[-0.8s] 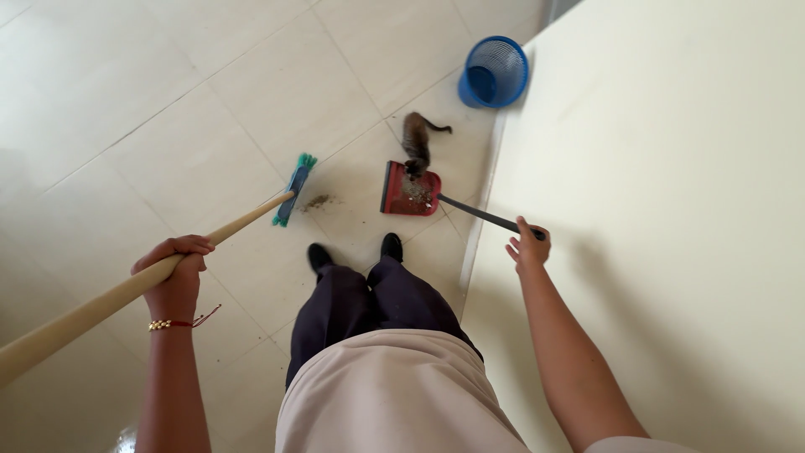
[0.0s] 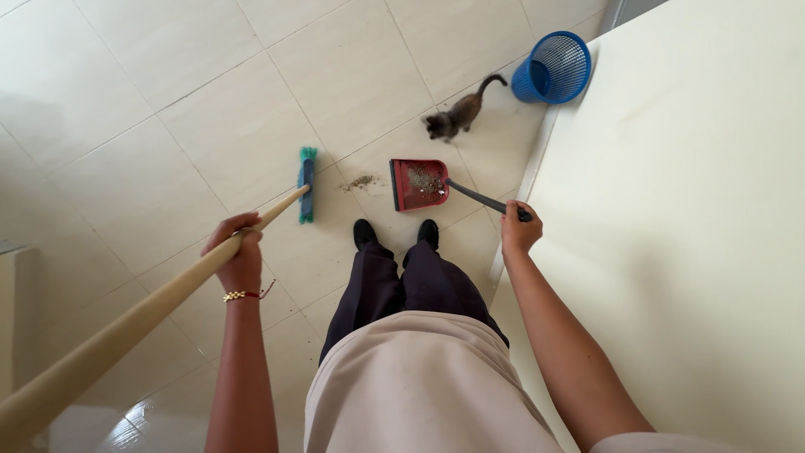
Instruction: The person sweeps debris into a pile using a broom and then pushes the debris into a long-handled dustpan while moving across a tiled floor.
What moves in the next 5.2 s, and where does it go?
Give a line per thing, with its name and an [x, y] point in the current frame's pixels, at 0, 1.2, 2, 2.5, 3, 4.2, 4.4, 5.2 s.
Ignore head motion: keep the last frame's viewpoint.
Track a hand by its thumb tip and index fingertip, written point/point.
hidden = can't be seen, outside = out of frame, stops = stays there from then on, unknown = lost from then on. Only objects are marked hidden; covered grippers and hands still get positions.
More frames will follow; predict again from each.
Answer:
wooden-handled broom with teal bristles: [262, 220] [361, 244] [359, 258] [390, 239] [398, 254] [413, 243] [395, 248] [387, 230]
red long-handled dustpan: [425, 184] [438, 188] [449, 190] [453, 186] [462, 188] [473, 189] [469, 192] [475, 183]
left hand: [252, 234]/[254, 218] [348, 253]/[351, 263] [344, 276]/[344, 284] [388, 238]/[390, 247] [362, 285]/[362, 298] [404, 257]/[398, 266] [384, 268]/[379, 277] [382, 233]/[386, 235]
right hand: [511, 202]/[508, 205] [504, 181]/[501, 184] [535, 188]/[533, 194] [534, 185]/[531, 189] [550, 191]/[547, 196] [555, 206]/[558, 211] [554, 207]/[554, 213] [570, 193]/[571, 198]

